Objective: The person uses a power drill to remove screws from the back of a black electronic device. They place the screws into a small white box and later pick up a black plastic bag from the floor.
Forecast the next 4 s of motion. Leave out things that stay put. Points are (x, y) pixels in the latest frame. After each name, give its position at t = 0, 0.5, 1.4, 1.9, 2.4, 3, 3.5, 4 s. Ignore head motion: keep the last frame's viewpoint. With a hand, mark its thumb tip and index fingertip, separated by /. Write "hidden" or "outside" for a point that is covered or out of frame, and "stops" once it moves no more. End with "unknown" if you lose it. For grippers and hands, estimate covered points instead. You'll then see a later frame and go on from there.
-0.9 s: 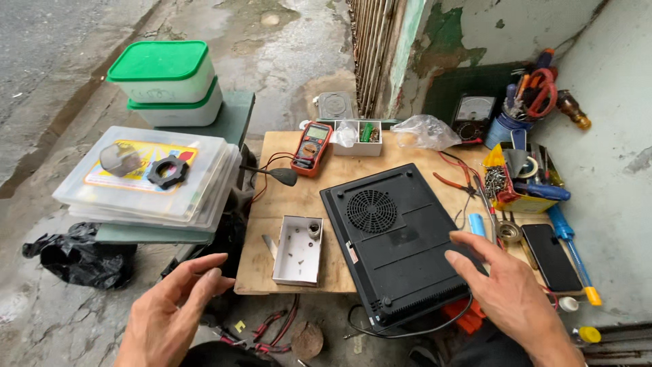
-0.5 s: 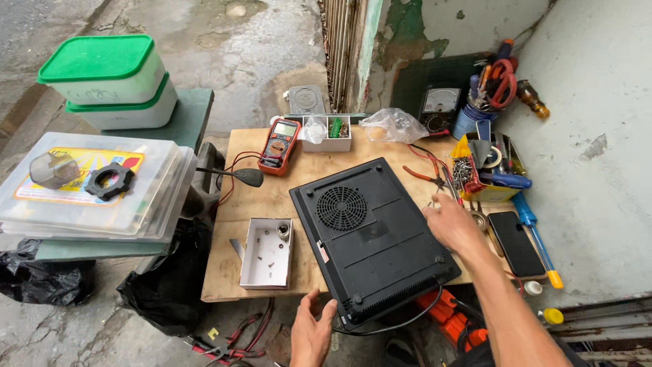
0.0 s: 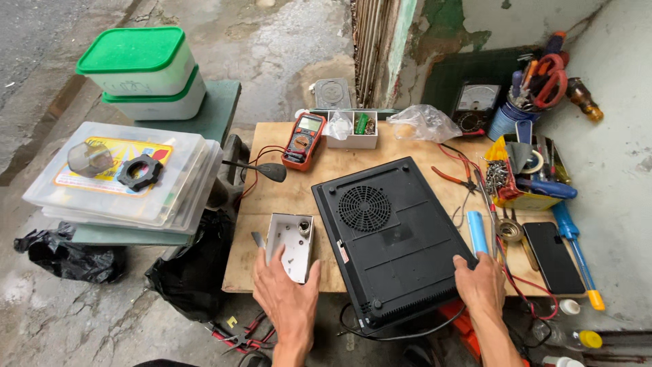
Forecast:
black induction cooker with fan vent: (395, 240) (395, 240) (395, 240) (395, 240) (388, 238) (370, 231) stops
small white cardboard screw box: (289, 247) (290, 242) (274, 190) (268, 188) stops
left hand: (317, 267)/(285, 252) (307, 271)/(259, 238) (288, 211)/(248, 189) (316, 252)/(307, 241) (379, 310)/(347, 288) (331, 290)/(318, 275) (328, 290)/(323, 279) (328, 285)/(326, 277)
right hand: (457, 257)/(477, 255) (418, 248)/(436, 234) (346, 255)/(350, 240) (478, 240)/(479, 239) (482, 272)/(475, 268) (435, 290)/(437, 283) (426, 285)/(429, 280) (427, 283)/(432, 282)

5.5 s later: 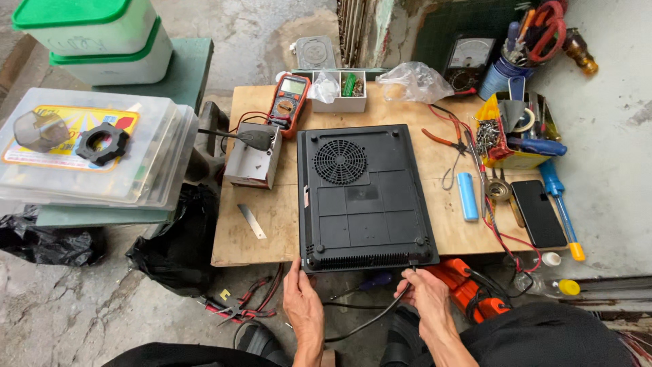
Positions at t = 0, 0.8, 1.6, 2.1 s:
left hand: (301, 277)/(298, 261) (325, 218)/(311, 218) (306, 219)/(296, 214) (303, 211)/(301, 208)
right hand: (409, 276)/(402, 280) (442, 259)/(417, 271) (450, 223)/(444, 209) (445, 233)/(441, 220)

